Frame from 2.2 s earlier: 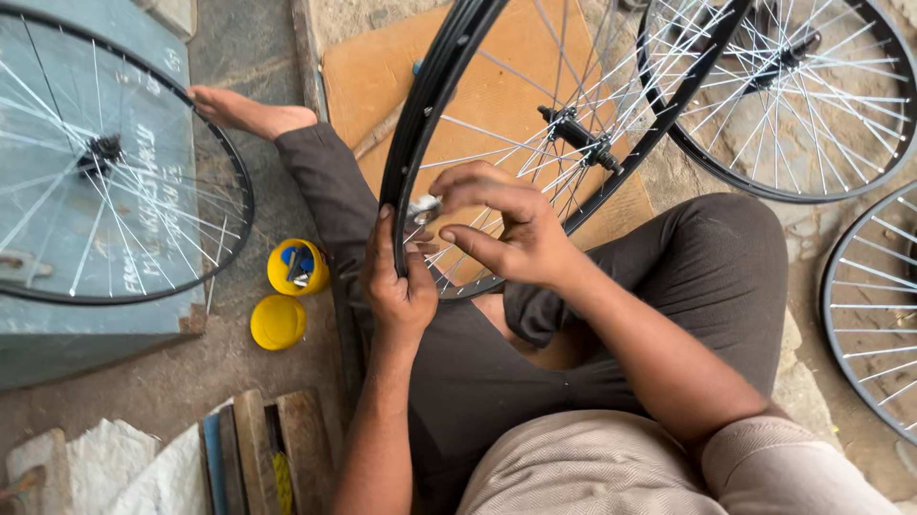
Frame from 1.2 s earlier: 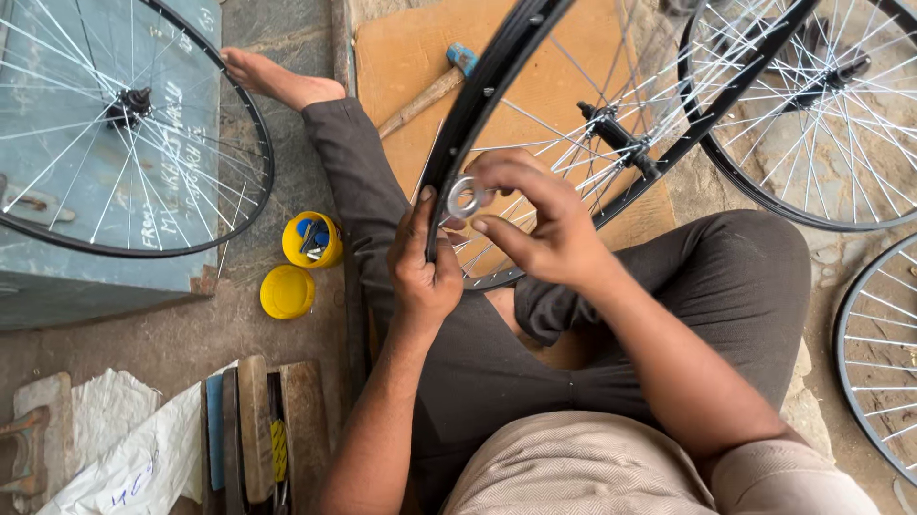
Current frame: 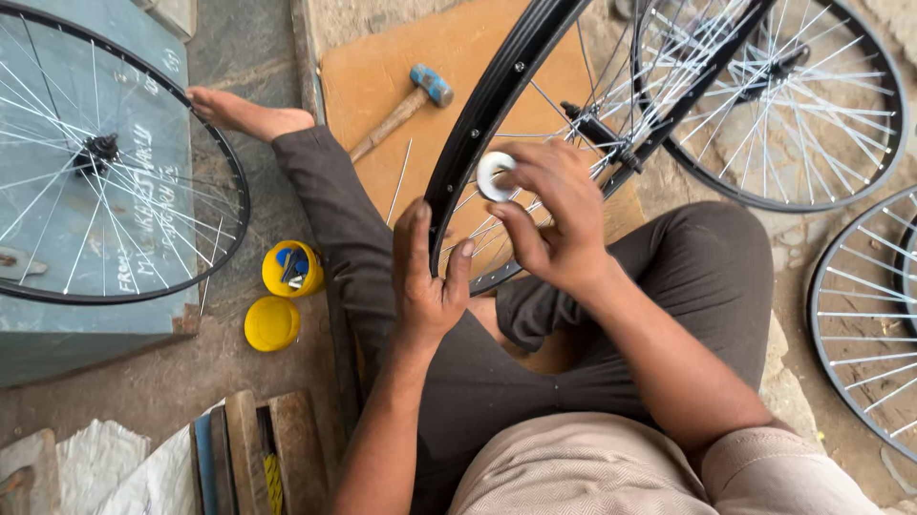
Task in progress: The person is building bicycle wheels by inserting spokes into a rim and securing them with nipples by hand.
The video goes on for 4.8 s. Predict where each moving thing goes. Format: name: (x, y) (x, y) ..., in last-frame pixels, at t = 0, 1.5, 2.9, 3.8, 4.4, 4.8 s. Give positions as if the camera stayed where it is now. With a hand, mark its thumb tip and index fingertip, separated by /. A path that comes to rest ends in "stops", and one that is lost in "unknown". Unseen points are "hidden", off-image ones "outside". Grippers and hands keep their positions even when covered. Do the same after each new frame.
black bicycle wheel with silver spokes: (596, 134) (576, 154) (568, 152) (565, 151) (581, 143) (564, 142)
round silver spoke wrench: (497, 176) (434, 205) (404, 213) (404, 211) (416, 213) (492, 171)
left hand: (456, 239)/(422, 205) (411, 240)/(389, 205) (400, 238)/(379, 198) (395, 245)/(375, 207) (399, 245)/(381, 207) (424, 215)/(403, 191)
right hand: (484, 215)/(502, 186) (433, 225)/(433, 175) (418, 236)/(406, 205) (420, 238)/(416, 210) (412, 224)/(416, 191) (473, 197)/(489, 168)

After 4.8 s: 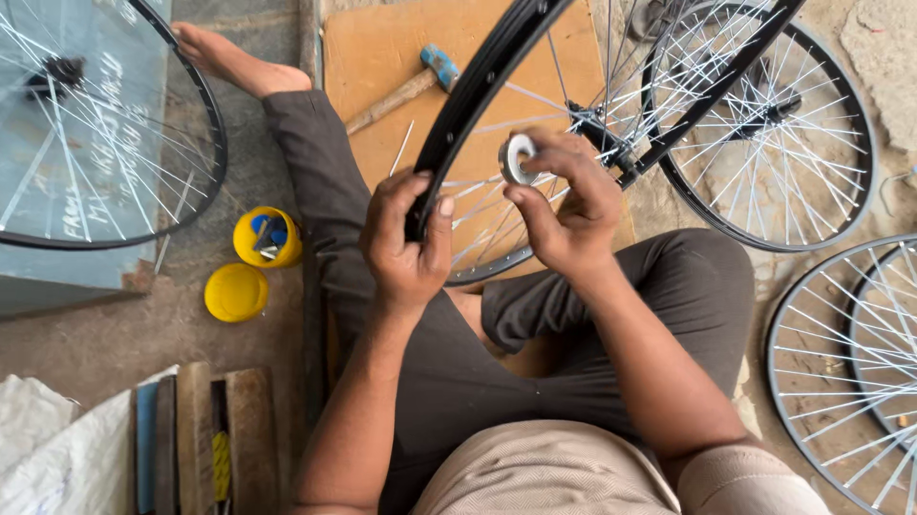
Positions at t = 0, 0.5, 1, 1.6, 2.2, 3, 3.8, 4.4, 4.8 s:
black bicycle wheel with silver spokes: (599, 137) (610, 133) (616, 143) (610, 130) (628, 124) (667, 102) (609, 127) (614, 148) (616, 149)
round silver spoke wrench: (520, 159) (449, 193) (456, 201) (438, 188) (445, 191) (580, 116) (453, 164) (454, 175) (465, 172)
left hand: (443, 197)/(425, 169) (420, 205)/(422, 185) (417, 216)/(423, 194) (408, 212)/(416, 190) (421, 205)/(429, 180) (511, 185)/(501, 140) (427, 207)/(411, 154) (425, 221)/(417, 167) (427, 218)/(413, 167)
right hand: (498, 184)/(518, 155) (460, 192)/(457, 168) (458, 221)/(466, 194) (445, 225)/(445, 183) (450, 206)/(449, 159) (556, 149)/(575, 125) (449, 182)/(447, 140) (457, 208)/(459, 167) (470, 208)/(475, 160)

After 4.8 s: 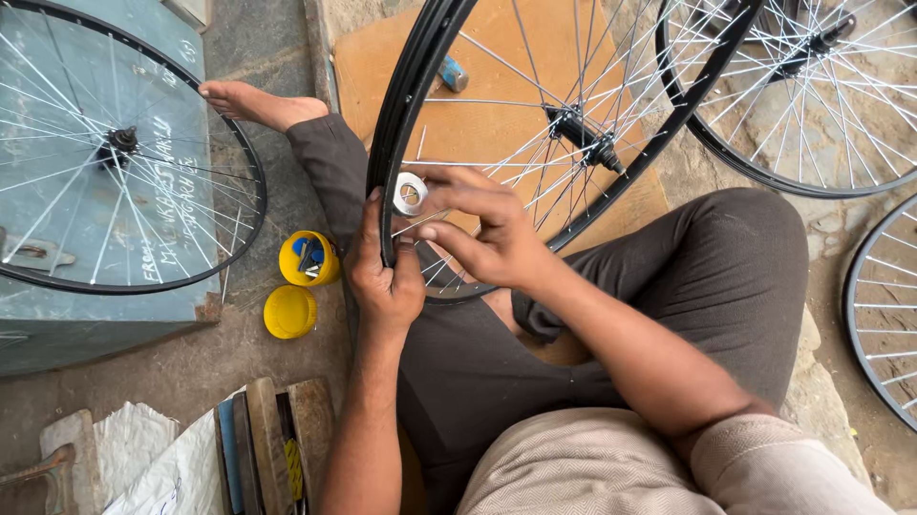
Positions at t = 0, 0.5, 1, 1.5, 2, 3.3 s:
black bicycle wheel with silver spokes: (577, 134) (565, 117) (556, 116) (556, 118) (562, 108) (586, 117)
round silver spoke wrench: (408, 193) (408, 190) (395, 188) (391, 199) (389, 180) (431, 175)
left hand: (402, 233)/(376, 188) (400, 226)/(369, 182) (401, 239)/(368, 190) (398, 235)/(364, 181) (404, 235)/(362, 182) (419, 239)/(391, 175)
right hand: (422, 225)/(414, 180) (399, 219)/(384, 184) (398, 217)/(390, 165) (387, 182)/(377, 156) (404, 215)/(382, 167) (418, 219)/(417, 170)

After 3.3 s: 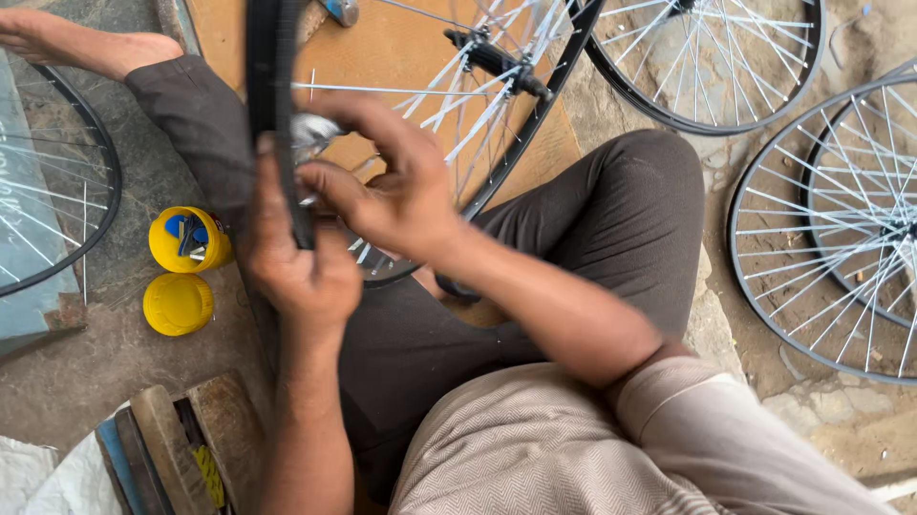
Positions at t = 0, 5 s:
left hand: (313, 215)/(262, 140) (458, 160)/(454, 144)

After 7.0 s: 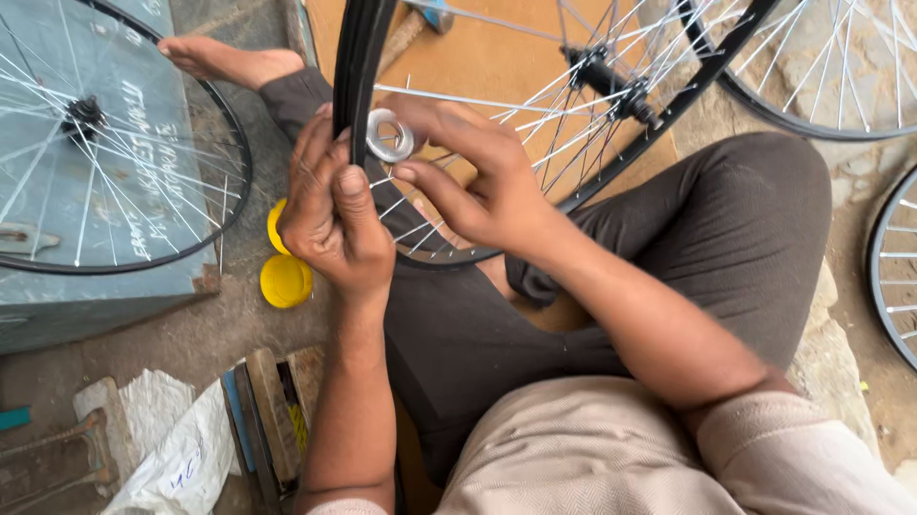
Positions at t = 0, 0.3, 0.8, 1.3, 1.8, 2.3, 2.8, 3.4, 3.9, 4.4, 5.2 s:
black bicycle wheel with silver spokes: (605, 82) (596, 70) (619, 59) (589, 69) (588, 62) (605, 45) (600, 43) (611, 72) (610, 92) (600, 81) (592, 98)
round silver spoke wrench: (388, 136) (381, 126) (434, 78) (408, 133) (406, 124) (431, 125) (454, 140) (406, 144) (396, 162) (383, 152) (397, 169)
left hand: (344, 159)/(346, 121) (347, 156)/(344, 120) (411, 182)/(368, 131) (400, 182)/(367, 132) (404, 178)/(371, 124) (409, 175)/(386, 118) (411, 186)/(368, 141) (395, 189)/(366, 144) (395, 194)/(370, 148) (385, 193)/(353, 149) (384, 209)/(353, 172)
right hand: (377, 150)/(370, 71) (387, 180)/(388, 109) (421, 126)/(442, 60) (406, 109)/(401, 115) (420, 176)/(415, 113) (426, 124)/(412, 74) (460, 159)/(460, 109) (403, 163)/(392, 121) (414, 181)/(398, 153) (395, 173)/(382, 146) (398, 180)/(384, 143)

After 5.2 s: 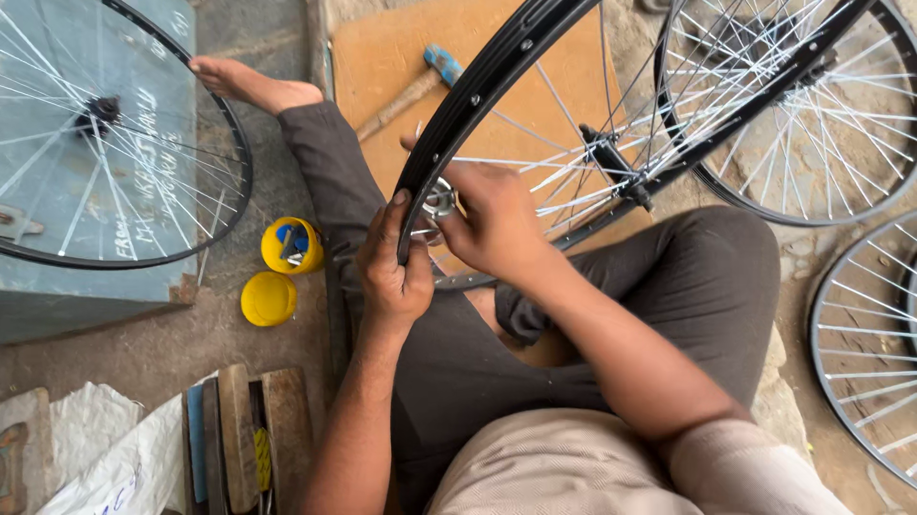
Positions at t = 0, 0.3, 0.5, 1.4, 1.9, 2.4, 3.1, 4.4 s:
black bicycle wheel with silver spokes: (613, 166) (604, 173) (599, 169) (586, 157) (590, 146) (594, 146) (614, 151) (620, 162)
round silver spoke wrench: (438, 200) (436, 204) (431, 193) (434, 227) (432, 223) (435, 228) (454, 235) (450, 215)
left hand: (414, 236)/(401, 197) (412, 238)/(399, 198) (411, 236)/(397, 194) (402, 249)/(407, 226) (404, 252)/(408, 227) (407, 255)/(412, 229) (423, 257)/(428, 232) (428, 254)/(411, 212)
right hand: (437, 210)/(433, 177) (435, 222)/(428, 190) (428, 231)/(428, 189) (437, 242)/(436, 200) (433, 232)/(427, 196) (444, 259)/(446, 215) (460, 253)/(463, 216) (463, 224)/(453, 190)

